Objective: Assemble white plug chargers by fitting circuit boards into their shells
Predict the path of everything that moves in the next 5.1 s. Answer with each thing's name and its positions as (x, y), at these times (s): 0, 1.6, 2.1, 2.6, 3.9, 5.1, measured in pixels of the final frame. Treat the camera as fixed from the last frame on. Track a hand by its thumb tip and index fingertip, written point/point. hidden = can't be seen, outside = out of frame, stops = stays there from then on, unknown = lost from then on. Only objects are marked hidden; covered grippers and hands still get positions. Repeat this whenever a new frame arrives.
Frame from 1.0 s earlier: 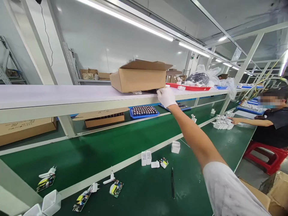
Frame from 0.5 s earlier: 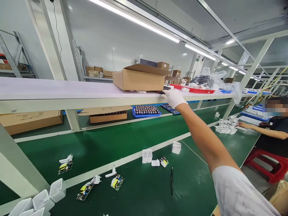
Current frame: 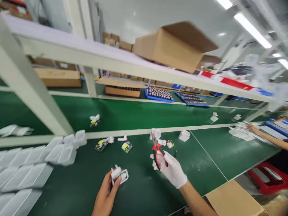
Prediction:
red-handled pliers: (158, 152) hidden hidden hidden (143, 153) (143, 153)
white plug charger: (119, 176) (123, 175) (123, 175) (122, 176) (134, 165) (172, 120)
left hand: (120, 178)/(118, 171) (118, 181)/(121, 166) (119, 180)/(121, 167) (121, 177)/(121, 168) (130, 172)/(127, 155) (121, 131)/(121, 124)

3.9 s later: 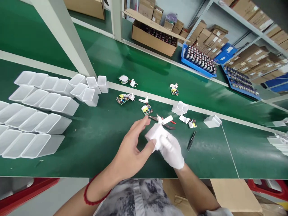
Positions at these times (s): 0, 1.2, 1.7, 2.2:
white plug charger: (158, 132) (228, 73) (195, 117) (195, 117)
circuit board with white plug: (174, 90) (174, 90) (212, 79) (225, 63)
circuit board with white plug: (126, 80) (126, 80) (170, 70) (133, 125)
left hand: (154, 139)/(152, 119) (143, 90)/(145, 82) (156, 85)/(155, 75) (136, 134)/(133, 118)
right hand: (159, 136)/(153, 130) (206, 98)/(208, 100) (190, 98)/(194, 97) (201, 84)/(196, 84)

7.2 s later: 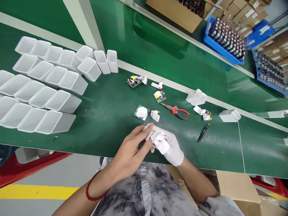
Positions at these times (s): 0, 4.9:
circuit board with white plug: (158, 140) (266, 69)
white charger shell: (151, 137) (253, 77)
white charger shell: (112, 61) (158, 128)
left hand: (151, 138)/(153, 125) (160, 136)/(165, 115)

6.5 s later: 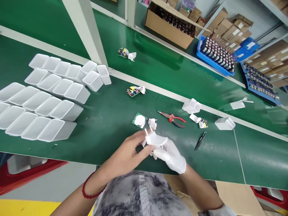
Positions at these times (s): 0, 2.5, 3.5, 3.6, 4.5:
red-handled pliers: (172, 118) hidden (175, 126) stops
circuit board with white plug: (155, 139) (158, 141) (176, 149) (182, 149) hidden
white charger shell: (149, 146) (158, 147) (163, 156) (167, 156) (188, 130)
left hand: (151, 146)/(156, 133) (156, 142)/(160, 137) (171, 150)/(181, 135) (176, 148)/(188, 134) (185, 134)/(189, 115)

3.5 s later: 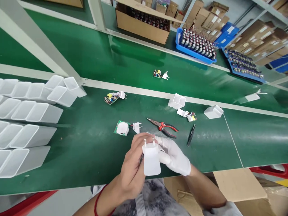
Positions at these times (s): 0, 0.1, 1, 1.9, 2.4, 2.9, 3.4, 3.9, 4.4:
circuit board with white plug: (152, 157) (158, 156) hidden hidden hidden hidden hidden hidden hidden
circuit board with white plug: (159, 74) (159, 74) (159, 74) (159, 74) (151, 91) (141, 113) (127, 143) (136, 147) (143, 137)
white charger shell: (151, 162) (155, 161) (181, 126) (199, 82) (201, 89) (206, 110) stops
white charger shell: (62, 96) (62, 96) (62, 96) (62, 96) (62, 96) (84, 119) (106, 149) (118, 152) (132, 149)
left hand: (147, 159)/(155, 141) (152, 156)/(162, 138) (162, 137)/(164, 116) (126, 133)/(131, 122) (70, 109)/(63, 99) (84, 122)/(83, 125) (105, 160)/(106, 155) (119, 159)/(112, 142) (135, 155)/(130, 140)
right hand: (154, 153)/(142, 142) (161, 152)/(148, 146) (185, 120)/(173, 111) (198, 82)/(205, 73) unknown

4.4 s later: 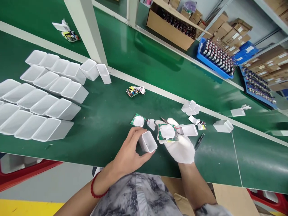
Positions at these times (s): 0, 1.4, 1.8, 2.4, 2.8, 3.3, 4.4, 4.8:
circuit board with white plug: (167, 132) (171, 147) (165, 148) (163, 149) (163, 146) (161, 143) (162, 152) (163, 151)
white charger shell: (148, 142) (153, 147) (154, 146) (154, 146) (155, 145) (154, 144) (153, 149) (153, 148)
left hand: (150, 148)/(149, 133) (163, 161)/(158, 134) (163, 151)/(161, 133) (164, 149)/(164, 133) (165, 150)/(164, 133) (166, 153)/(163, 133) (165, 156)/(164, 136) (166, 154)/(165, 135)
right hand: (176, 134)/(168, 119) (177, 165)/(178, 135) (168, 163)/(170, 137) (175, 166)/(169, 137) (168, 162)/(165, 136) (163, 157)/(166, 128) (166, 173)/(166, 143) (164, 168)/(165, 142)

